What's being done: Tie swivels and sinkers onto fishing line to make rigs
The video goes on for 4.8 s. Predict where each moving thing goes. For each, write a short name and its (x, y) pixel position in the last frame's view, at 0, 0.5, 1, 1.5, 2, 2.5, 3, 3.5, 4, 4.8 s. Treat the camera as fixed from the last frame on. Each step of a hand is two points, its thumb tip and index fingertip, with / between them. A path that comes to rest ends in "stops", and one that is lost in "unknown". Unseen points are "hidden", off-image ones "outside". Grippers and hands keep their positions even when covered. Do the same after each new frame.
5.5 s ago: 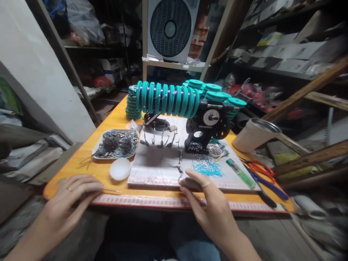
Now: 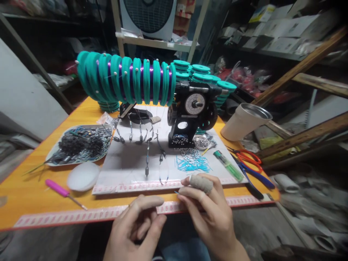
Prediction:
green lighter: (228, 166) (228, 166) (228, 166) (228, 166) (234, 164) outside outside outside (216, 256) (225, 167)
fishing line with blue sleeve: (177, 193) (164, 221) (168, 236) (170, 241) (179, 240) (187, 240) (186, 243) (185, 242) (185, 242) (155, 234)
left hand: (162, 211)/(160, 205) (157, 220)/(158, 226) (160, 237)/(150, 207) (168, 243)/(166, 248) (165, 227)/(175, 232) (173, 240)/(181, 239) (170, 245)/(185, 248) (168, 243)/(183, 243) (170, 243)/(180, 241) (156, 228)/(152, 204)
right hand: (186, 192)/(180, 191) (182, 220)/(173, 223) (173, 237)/(167, 242) (176, 235)/(169, 232) (237, 169)/(228, 157) outside/(201, 260) (204, 230)/outside (200, 226)/outside (233, 227)/(198, 254) (155, 245)/(154, 236)

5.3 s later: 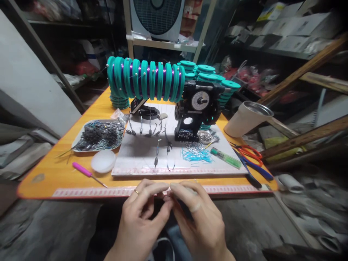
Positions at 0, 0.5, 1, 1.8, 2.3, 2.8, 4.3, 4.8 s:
green lighter: (226, 157) (226, 157) (226, 157) (226, 157) (231, 159) hidden (191, 234) (229, 165)
fishing line with blue sleeve: (171, 199) (166, 198) (155, 209) (182, 203) (176, 196) (184, 207) (188, 216) (180, 208)
left hand: (168, 199)/(170, 191) (160, 195)/(160, 198) (178, 203)/(175, 201) (181, 206)/(183, 199) (170, 197)/(171, 198) (172, 210)/(181, 211) (175, 219)/(185, 220) (169, 208)/(167, 209)
right hand: (176, 199)/(171, 186) (164, 202)/(180, 178) (161, 213)/(170, 189) (186, 195)/(181, 179) (224, 160)/(223, 154) unknown

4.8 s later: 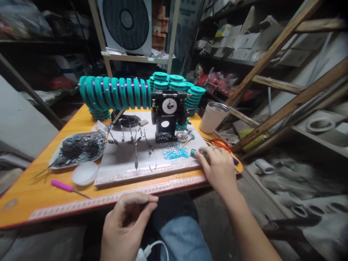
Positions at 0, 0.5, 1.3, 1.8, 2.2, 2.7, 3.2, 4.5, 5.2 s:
fishing line with blue sleeve: (159, 201) (149, 200) (150, 193) (144, 197) (141, 191) (142, 195) (142, 196) (149, 198) (147, 202)
left hand: (150, 203)/(147, 203) (150, 196)/(139, 199) (147, 197)/(149, 194) (136, 196)/(141, 205) (141, 191)/(146, 197) (140, 198)/(142, 195) (141, 198)/(140, 201) (142, 203)/(146, 207) (140, 204)/(144, 210)
right hand: (197, 154)/(199, 152) (151, 205)/(156, 185) (158, 192)/(150, 171) (144, 204)/(142, 195) (137, 216)/(136, 219) (147, 198)/(142, 200) (149, 191)/(150, 194) (146, 197)/(145, 201) (148, 200)/(148, 206)

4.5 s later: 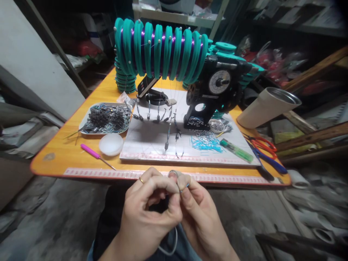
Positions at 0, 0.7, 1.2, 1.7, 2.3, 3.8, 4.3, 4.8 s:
fishing line with blue sleeve: (182, 189) (179, 192) (180, 191) (180, 185) (180, 178) (175, 174) (175, 175) (173, 177)
small metal swivel: hidden hidden hidden hidden hidden (217, 123) (214, 152) (195, 165)
left hand: (171, 191)/(177, 198) (170, 192)/(176, 202) (173, 192)/(180, 198) (170, 183)/(180, 174) (168, 178)/(177, 178) (168, 174)/(173, 176) (166, 174)/(173, 179) (164, 176)/(170, 180)
right hand: (181, 188)/(178, 192) (181, 191)/(180, 198) (183, 190)/(181, 194) (183, 182)/(182, 188) (184, 175)/(183, 178) (223, 122)/(220, 123) (225, 155)/(221, 162) (191, 171)/(198, 167)

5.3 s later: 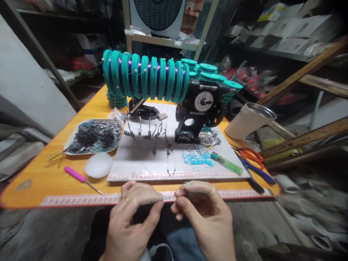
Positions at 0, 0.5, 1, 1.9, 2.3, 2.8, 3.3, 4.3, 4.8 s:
fishing line with blue sleeve: (165, 201) (167, 206) (170, 206) (173, 176) (172, 177) (180, 167) (182, 166) stops
small metal swivel: (184, 184) (170, 205) (176, 205) hidden hidden (186, 169) stops
left hand: (157, 199)/(163, 205) (162, 203)/(167, 209) (160, 205)/(166, 211) (147, 171)/(150, 175) (147, 171)/(147, 175) (146, 171)/(149, 176) (152, 172)/(155, 177) (150, 172)/(156, 175) (144, 173)/(147, 176)
right hand: (177, 196)/(185, 193) (167, 209)/(176, 195) (173, 206)/(177, 206) (178, 176)/(175, 176) (179, 177)/(178, 171) (164, 191)/(162, 170) (182, 198)/(182, 175) (189, 198)/(188, 176) (189, 200)/(188, 175)

